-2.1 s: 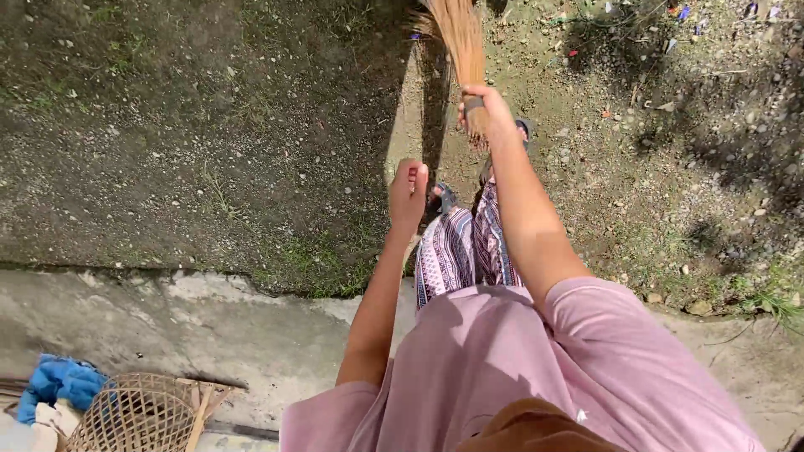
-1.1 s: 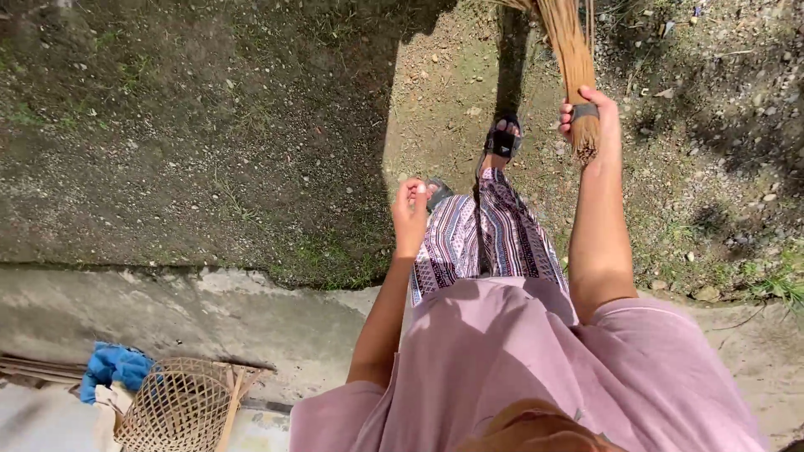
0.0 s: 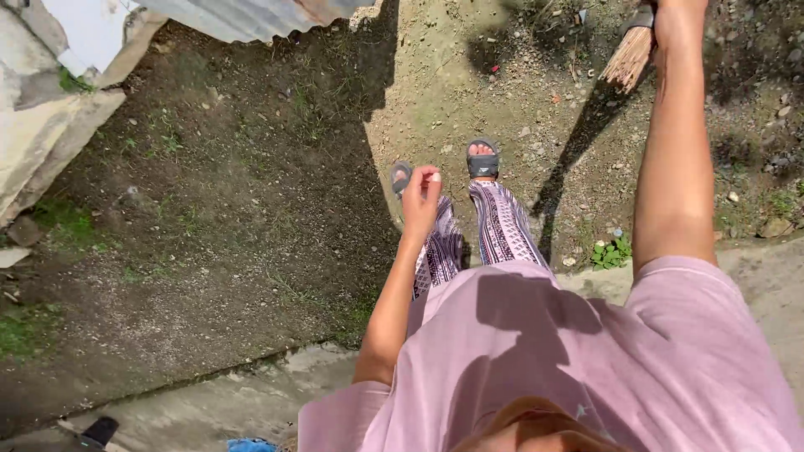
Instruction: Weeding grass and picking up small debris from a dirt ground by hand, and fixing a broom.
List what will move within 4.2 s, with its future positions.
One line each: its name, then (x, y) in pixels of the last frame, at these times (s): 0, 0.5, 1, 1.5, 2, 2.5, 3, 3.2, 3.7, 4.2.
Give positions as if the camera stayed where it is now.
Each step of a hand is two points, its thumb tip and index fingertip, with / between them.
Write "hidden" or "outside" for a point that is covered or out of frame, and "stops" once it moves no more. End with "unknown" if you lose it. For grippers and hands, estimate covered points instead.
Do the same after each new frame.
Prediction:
stick broom with black band: (636, 44) (595, 8) (625, 98) outside (620, 113) outside outside outside (656, 81) outside
left hand: (436, 176)/(436, 173) (417, 119)/(418, 117) outside outside outside outside outside outside outside outside
right hand: (637, 4)/outside outside/(599, 9) (577, 140)/(568, 140) outside (575, 99)/(572, 111) outside outside outside (624, 29)/(619, 43) outside

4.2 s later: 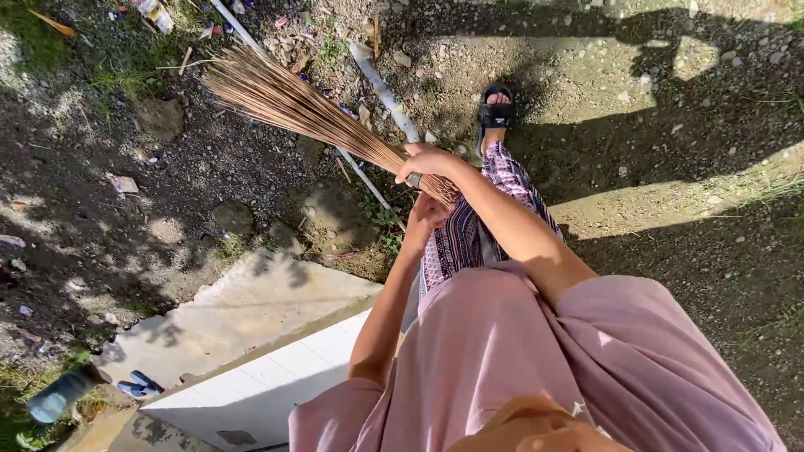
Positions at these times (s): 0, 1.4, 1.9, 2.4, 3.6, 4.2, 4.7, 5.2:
stick broom with black band: (333, 128) outside outside outside outside outside outside outside
left hand: (448, 206)/(441, 200) (384, 78)/(389, 74) (328, 74)/(336, 75) outside/(313, 4) outside outside outside outside
right hand: (401, 180)/(398, 157) (410, 30)/(419, 9) outside outside outside outside outside outside

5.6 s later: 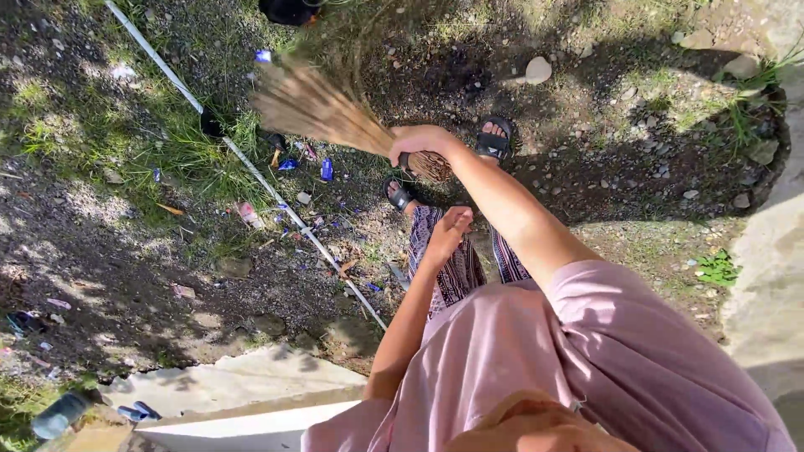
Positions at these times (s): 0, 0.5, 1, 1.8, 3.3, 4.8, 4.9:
stick broom with black band: (354, 126) (571, 56) (293, 146) outside outside hidden hidden
left hand: (470, 218)/(472, 214) (468, 190)/(472, 189) (431, 151)/(432, 145) (574, 32)/(563, 40) outside unknown
right hand: (394, 170)/(387, 152) (545, 117)/(560, 87) (361, 165)/(352, 143) outside outside unknown

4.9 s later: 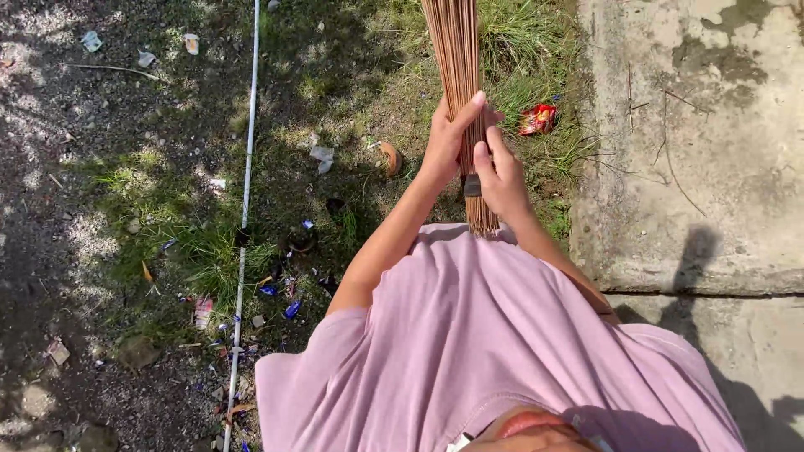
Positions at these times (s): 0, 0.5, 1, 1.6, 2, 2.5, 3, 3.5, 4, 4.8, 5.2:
stick broom with black band: (467, 107) (455, 111) (462, 103) (466, 131) (474, 136) (478, 138) (474, 148) (465, 154) stops
left hand: (481, 95)/(479, 91) (459, 96)/(487, 71) (472, 106)/(495, 68) (474, 120)/(498, 90) (483, 120)/(501, 101) (486, 125)/(504, 101) (480, 131)/(495, 109) (476, 136)/(490, 111) (471, 118)/(496, 104) stops
right hand: (474, 149)/(486, 121) (466, 138)/(472, 120) (490, 129)/(493, 124) (505, 114)/(517, 97) (484, 143)/(497, 140) (480, 152)/(496, 113) (492, 132)/(499, 125) (500, 124)/(502, 131) (473, 158)/(481, 167) (476, 165)/(484, 169) (474, 173)/(486, 179)

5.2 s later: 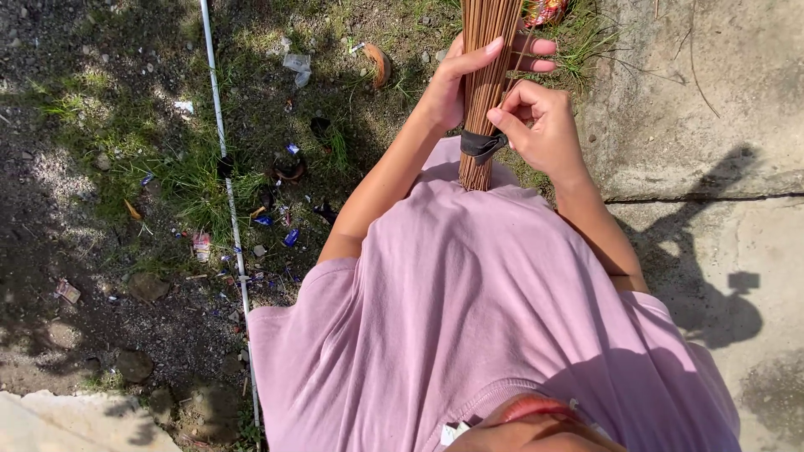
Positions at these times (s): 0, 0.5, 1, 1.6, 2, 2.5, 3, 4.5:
stick broom with black band: (484, 88) (516, 83) (580, 57) (682, 11) outside outside outside (543, 24)
left hand: (496, 44)/(529, 27) (540, 60)/(555, 47) (608, 40)/(604, 35) (666, 67)/(635, 54) (623, 95)/(612, 100) (603, 92)/(593, 97) (583, 81)/(578, 83) (526, 111)/(522, 115)
right hand: (492, 113)/(506, 120) (530, 97)/(549, 98) (574, 117)/(591, 99) (678, 101)/(650, 99) (776, 116)/(772, 120) (628, 43)/(624, 49) (698, 14)/(694, 11) (594, 66)/(580, 57)

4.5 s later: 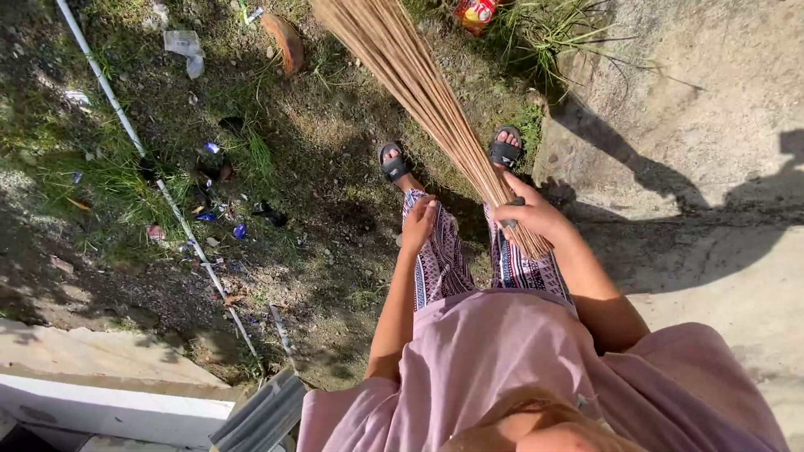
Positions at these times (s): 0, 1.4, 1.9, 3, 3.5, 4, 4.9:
stick broom with black band: (442, 119) (314, 184) (481, 165) (439, 130) (456, 7) (336, 6) (344, 39)
left hand: (433, 203)/(434, 197) (399, 223)/(405, 222) (430, 228)/(440, 226) (452, 153)/(465, 157) outside outside (321, 33)/(325, 23)
right hand: (493, 214)/(492, 169) (384, 235)/(383, 209) (462, 221)/(486, 194) (557, 134)/(558, 120) (545, 52)/(537, 46) (567, 45)/(562, 29) unknown

